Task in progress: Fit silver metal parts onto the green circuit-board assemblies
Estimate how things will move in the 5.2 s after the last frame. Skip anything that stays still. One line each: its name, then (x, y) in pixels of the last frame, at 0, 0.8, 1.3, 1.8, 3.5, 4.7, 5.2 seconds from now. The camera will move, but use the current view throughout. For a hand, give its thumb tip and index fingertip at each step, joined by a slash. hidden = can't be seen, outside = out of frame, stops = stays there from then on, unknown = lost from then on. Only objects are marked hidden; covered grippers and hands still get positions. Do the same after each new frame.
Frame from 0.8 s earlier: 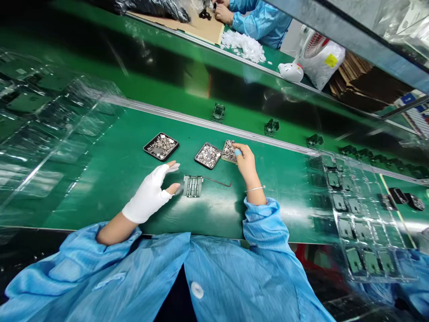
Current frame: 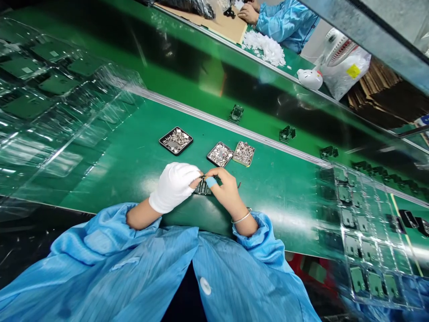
green circuit-board assembly: (202, 186) (205, 186) (205, 183) (196, 123) (205, 98) stops
left hand: (201, 177)/(199, 178) (204, 174)/(204, 170) (187, 165)/(187, 157) (194, 130)/(190, 120) unknown
right hand: (209, 178)/(205, 179) (208, 176)/(208, 170) (205, 193)/(206, 172) (215, 177)/(221, 159) (208, 182)/(203, 170) (211, 185)/(207, 172) (201, 201)/(202, 199)

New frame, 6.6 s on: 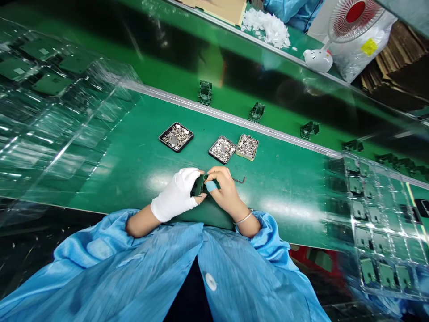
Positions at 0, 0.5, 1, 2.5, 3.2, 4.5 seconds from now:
left hand: (205, 193)/(204, 175) (203, 193)/(204, 177) (201, 180)/(205, 175) (190, 170)/(190, 159) (200, 177)/(198, 178) (205, 187)/(206, 173)
right hand: (209, 182)/(206, 183) (210, 183)/(206, 184) (209, 182)/(206, 182) (227, 149)/(223, 149) (202, 179)/(200, 179) (215, 181)/(209, 182)

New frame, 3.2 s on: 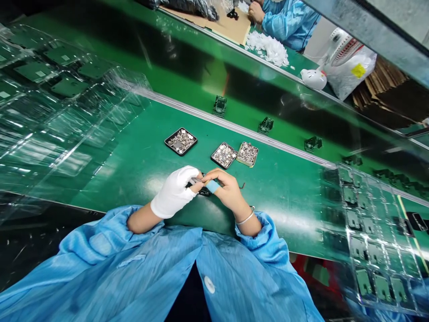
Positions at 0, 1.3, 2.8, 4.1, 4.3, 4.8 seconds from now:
left hand: (202, 180)/(200, 181) (206, 190)/(208, 177) (201, 194)/(204, 180) (197, 188)/(197, 187) stops
right hand: (205, 182)/(203, 182) (216, 185)/(210, 186) (224, 181)/(218, 178) (210, 192)/(202, 185) stops

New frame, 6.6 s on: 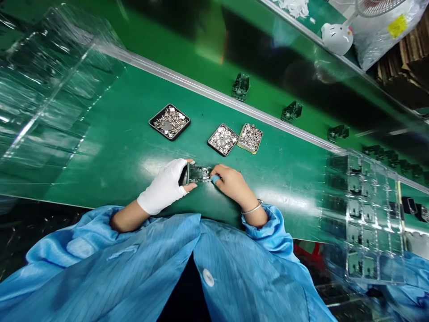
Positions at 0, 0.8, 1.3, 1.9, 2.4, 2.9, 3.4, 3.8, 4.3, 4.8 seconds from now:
green circuit-board assembly: (196, 174) (204, 175) (208, 178) (206, 183) (205, 182) (205, 182) (205, 181) (203, 177) stops
thin L-shaped hex key: (210, 174) (243, 176) stops
left hand: (196, 182)/(193, 163) (201, 183)/(198, 156) (199, 184)/(198, 158) (207, 163)/(204, 168) (194, 155)/(193, 161) (199, 165)/(198, 168) (200, 167)/(198, 169) (201, 170)/(206, 163) (203, 166)/(205, 163) (196, 160)/(195, 146)
right hand: (217, 177)/(210, 177) (207, 184)/(202, 180) (255, 142)/(249, 139) (211, 171)/(206, 169) (251, 142)/(246, 136) (207, 170)/(199, 169) (209, 171)/(203, 171) (211, 172)/(205, 169) (210, 172)/(205, 168) (217, 165)/(213, 159)

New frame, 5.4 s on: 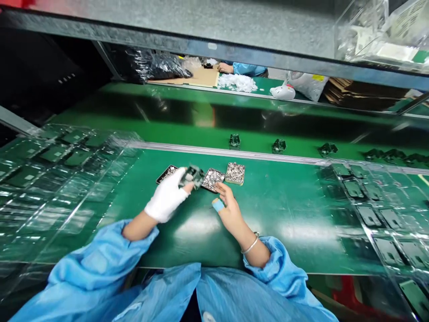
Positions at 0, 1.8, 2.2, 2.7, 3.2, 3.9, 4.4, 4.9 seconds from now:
green circuit-board assembly: (192, 177) (184, 138) stops
green circuit-board assembly: hidden (172, 191) (196, 216) (198, 218) (201, 220) (193, 215) stops
left hand: (193, 181)/(191, 172) (162, 186)/(166, 182) (170, 182)/(172, 185) (170, 173)/(170, 175) (201, 216)/(197, 226) (196, 217)/(196, 204) (196, 221)/(196, 206) (198, 224)/(198, 206)
right hand: (211, 200)/(214, 185) (190, 221)/(194, 192) (203, 224)/(191, 203) (204, 216)/(195, 201) (200, 219)/(202, 218) (208, 206)/(208, 208) (200, 213)/(198, 215) (203, 212)/(200, 214)

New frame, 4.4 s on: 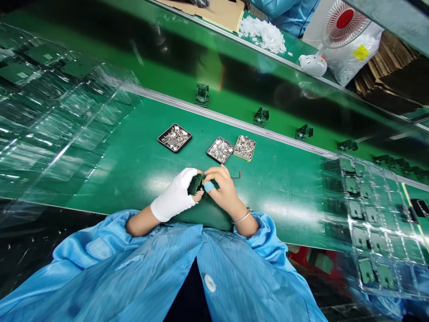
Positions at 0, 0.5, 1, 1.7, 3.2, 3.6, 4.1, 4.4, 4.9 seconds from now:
green circuit-board assembly: (196, 184) (198, 185) (200, 182) (201, 176) (202, 182) stops
left hand: (201, 189)/(201, 174) (202, 192)/(204, 174) (200, 179)/(206, 173) (202, 179)/(201, 165) (199, 173)/(200, 173) (192, 169)/(196, 163) (189, 171)/(193, 167) (187, 169)/(191, 166) (207, 166)/(208, 165)
right hand: (206, 182)/(204, 183) (210, 181)/(207, 182) (209, 181)/(207, 181) (227, 155)/(221, 153) (206, 174)/(202, 170) (225, 154)/(220, 152) (222, 155)/(218, 156) (225, 151)/(221, 152) (211, 167)/(211, 168)

